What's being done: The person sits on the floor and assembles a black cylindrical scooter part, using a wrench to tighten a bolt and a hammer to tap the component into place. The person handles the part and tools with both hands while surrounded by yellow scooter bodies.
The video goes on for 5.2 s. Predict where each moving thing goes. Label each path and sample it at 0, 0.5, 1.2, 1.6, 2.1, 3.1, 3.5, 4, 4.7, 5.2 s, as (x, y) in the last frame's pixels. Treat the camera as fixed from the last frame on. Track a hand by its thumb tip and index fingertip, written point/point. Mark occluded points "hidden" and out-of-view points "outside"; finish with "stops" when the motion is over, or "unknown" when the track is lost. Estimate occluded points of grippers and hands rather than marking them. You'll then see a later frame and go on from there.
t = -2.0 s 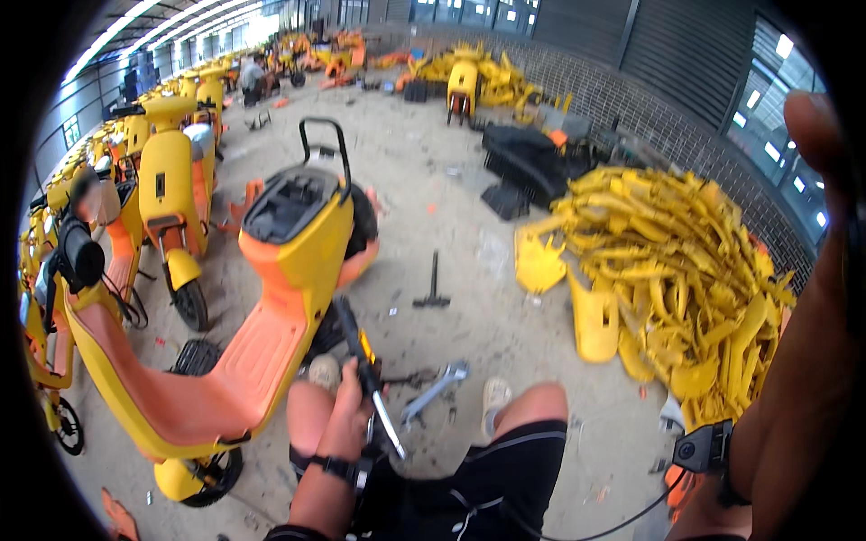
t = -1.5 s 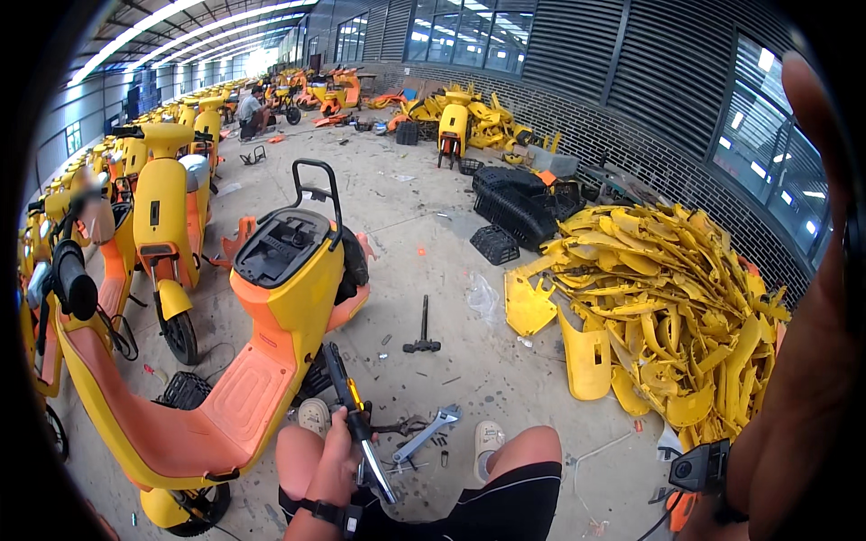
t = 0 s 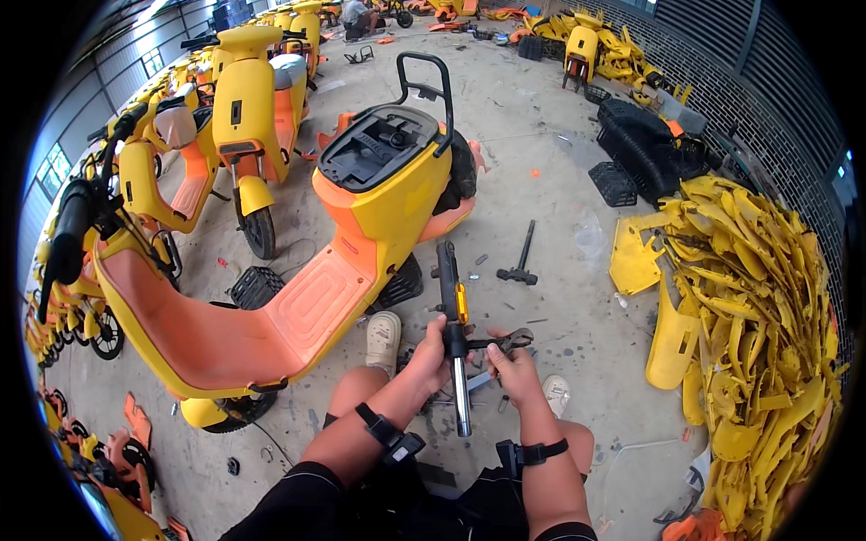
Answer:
black and chrome scooter fork leg with amber reflector: (455, 338) (467, 338) (477, 339) (478, 337) (479, 337) (491, 310) (491, 314) (485, 325) stops
dark rusty wrench-like hand tool: (498, 342) (524, 335) (509, 335) (507, 336) (511, 334) (520, 315) (522, 317) (521, 331) stops
left hand: (441, 315)/(463, 324) (456, 313)/(475, 325) (483, 325)/(485, 337) (486, 325)/(485, 333) (487, 322)/(484, 327) (494, 299)/(495, 307) (496, 301)/(497, 308) (487, 313)/(482, 316) (491, 315)/(487, 318) (490, 313)/(491, 319)
right hand: (489, 348)/(488, 336) (520, 327)/(520, 327) (495, 334)/(496, 330) (498, 337)/(500, 334) (501, 334)/(500, 332) (505, 314)/(505, 314) (508, 315)/(506, 315) (505, 327)/(504, 326) stops

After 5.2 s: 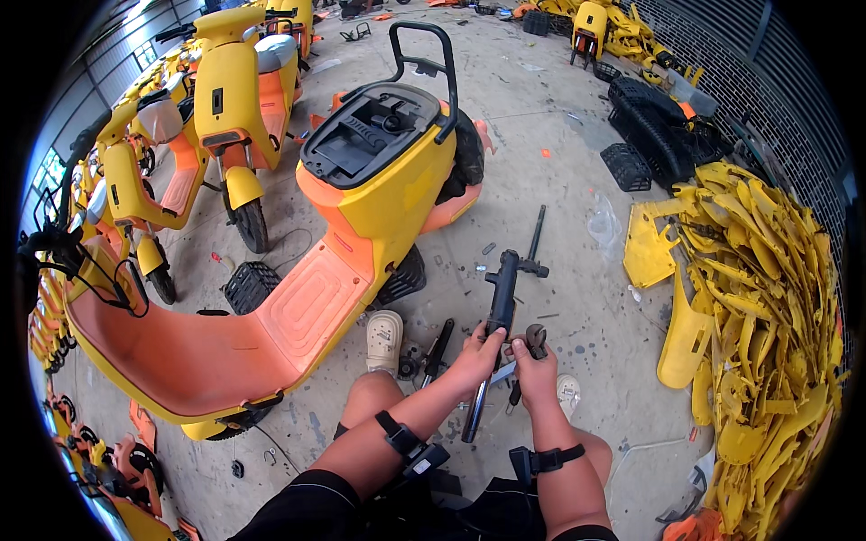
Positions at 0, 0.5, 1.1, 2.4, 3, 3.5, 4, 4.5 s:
black and chrome scooter fork leg with amber reflector: (492, 337) (490, 340) (465, 319) (473, 335) stops
dark rusty wrench-like hand tool: (533, 344) (529, 343) (504, 337) (498, 342) (495, 342) (494, 343) (499, 348) (500, 351)
left hand: (499, 328)/(501, 331) (500, 331)/(496, 329) (465, 310)/(467, 307) (475, 322)/(481, 325) (477, 323)/(481, 324) (477, 325)/(480, 326) (480, 328)/(479, 326) (486, 331)/(484, 325)
right hand: (516, 341)/(514, 340) (516, 339)/(518, 332) (510, 342)/(505, 329) (505, 352)/(505, 333) (501, 351)/(506, 336) (503, 349)/(506, 338) (500, 354)/(507, 344) (502, 362)/(506, 350)

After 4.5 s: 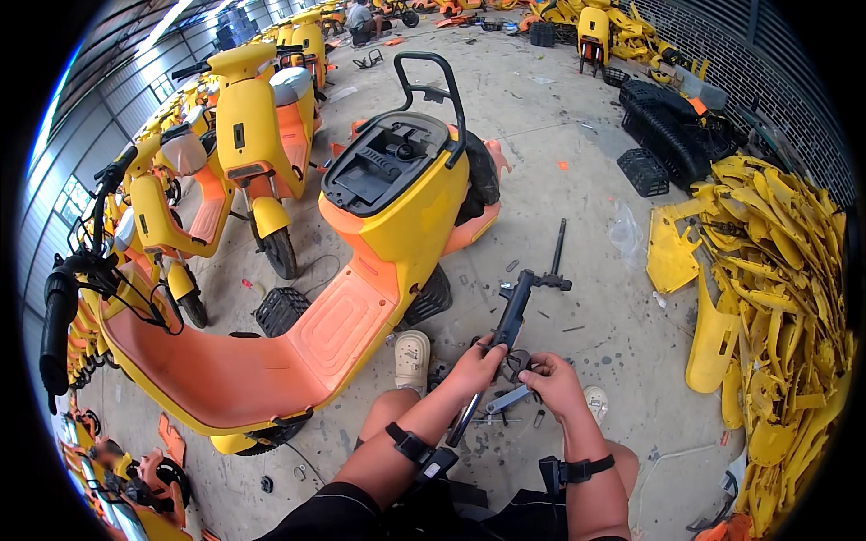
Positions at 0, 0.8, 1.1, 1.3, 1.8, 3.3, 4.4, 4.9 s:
right hand: (521, 374)/(525, 363) (527, 374)/(527, 358) (519, 379)/(529, 353) (512, 385)/(531, 351) (518, 384)/(533, 360) (509, 388)/(524, 367) (515, 377)/(530, 353) (511, 373)/(529, 349)

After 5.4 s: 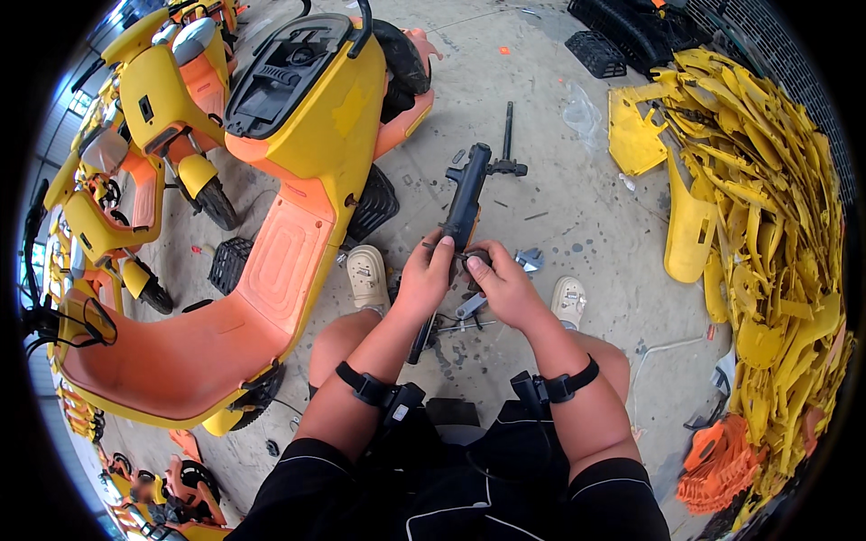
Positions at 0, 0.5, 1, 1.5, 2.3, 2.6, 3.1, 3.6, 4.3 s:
dark rusty wrench-like hand tool: (475, 265) (484, 274) (494, 255) (498, 254) (509, 262) (511, 264) (519, 264) (511, 261) (518, 264)
left hand: (447, 237)/(445, 233) (449, 239)/(450, 235) (438, 235)/(459, 250) (443, 238)/(465, 255) (442, 239)/(464, 259) (443, 238)/(464, 259) (448, 240)/(464, 266) (451, 241)/(457, 267) (454, 238)/(468, 267)
right hand: (470, 260)/(470, 254) (475, 259)/(468, 259) (487, 251)/(486, 249) (488, 254)/(496, 245) (489, 260)/(497, 248) (491, 263)/(492, 252) (500, 269)/(493, 255) (485, 267)/(496, 247) (491, 263)/(498, 246)

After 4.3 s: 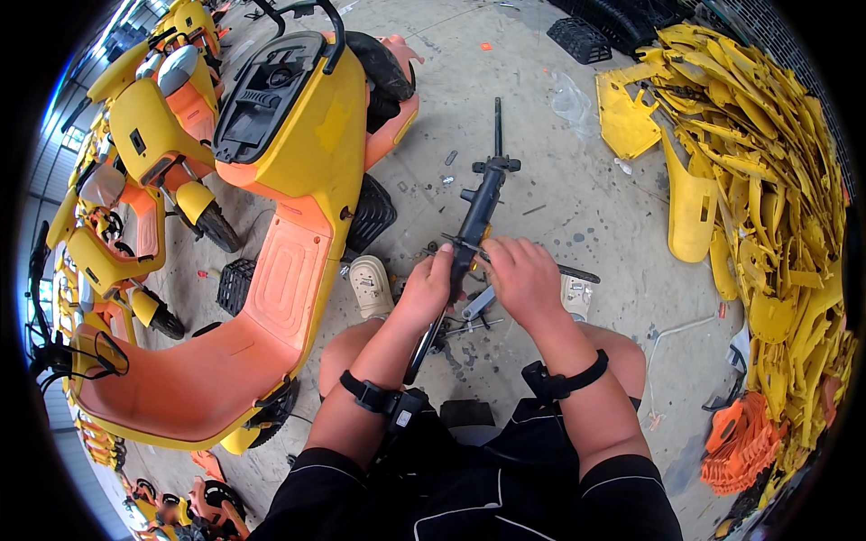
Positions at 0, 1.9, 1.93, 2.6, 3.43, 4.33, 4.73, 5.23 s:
black and chrome scooter fork leg with amber reflector: (460, 260) (455, 260) (455, 261) (456, 264) (445, 268) (447, 262) (432, 253) (430, 254)
dark rusty wrench-like hand tool: (511, 262) (498, 267) (498, 267) (494, 279) (477, 296) (482, 281) (489, 277) (483, 280)
left hand: (446, 243)/(463, 270) (462, 283)/(447, 249) (463, 283)/(447, 249) (458, 286)/(449, 247) (442, 288)/(446, 247) (453, 280)/(452, 250) (444, 270)/(440, 248) (444, 278)/(446, 240)
right hand: (485, 264)/(490, 246) (482, 270)/(499, 253) (482, 270)/(499, 254) (491, 281)/(503, 278) (471, 311)/(477, 300) (472, 295)/(470, 287) (476, 291)/(472, 287) (478, 292)/(478, 286)

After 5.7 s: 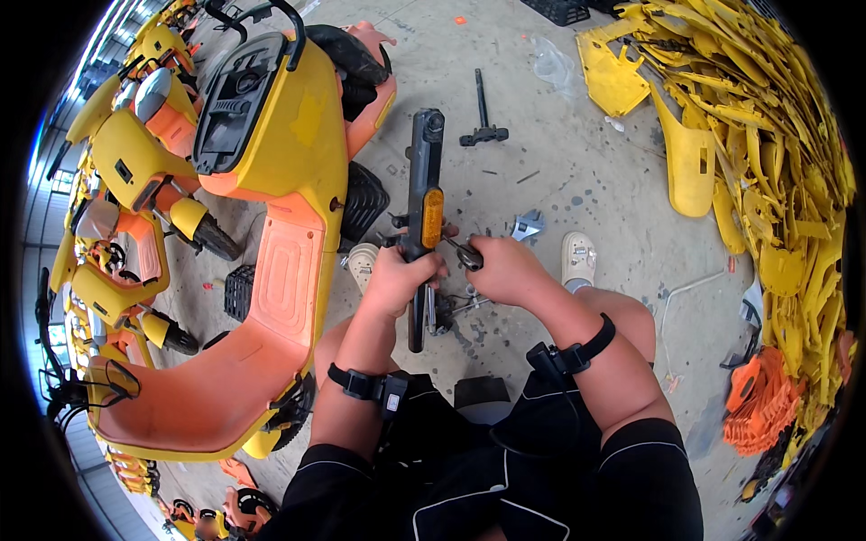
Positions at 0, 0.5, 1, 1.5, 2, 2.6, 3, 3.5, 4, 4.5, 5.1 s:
black and chrome scooter fork leg with amber reflector: (421, 233) (426, 231) (417, 242) (412, 255) (443, 269) (441, 268) (434, 265) (437, 243) (412, 236) (425, 244) (432, 251)
dark rusty wrench-like hand tool: (470, 256) (468, 258) (458, 261) (452, 270) (467, 290) (468, 291) (465, 287) (467, 264) (466, 254) (473, 255) (478, 249)
left hand: (439, 258)/(441, 224) (442, 263)/(444, 228) (441, 275)/(440, 222) (430, 284)/(435, 238) (437, 300)/(448, 251) (441, 295)/(450, 249) (442, 293)/(448, 247) (451, 267)/(443, 234) (429, 249)/(430, 223) (435, 252)/(445, 240) (455, 253)/(452, 258)
right hand: (476, 270)/(478, 261) (474, 273)/(477, 264) (471, 280)/(479, 273) (468, 288)/(469, 280) (462, 305)/(460, 291) (450, 304)/(449, 290) (451, 301)/(451, 291) (455, 277)/(454, 276) (460, 266)/(463, 260) (483, 265)/(485, 254) (480, 260)/(484, 251)

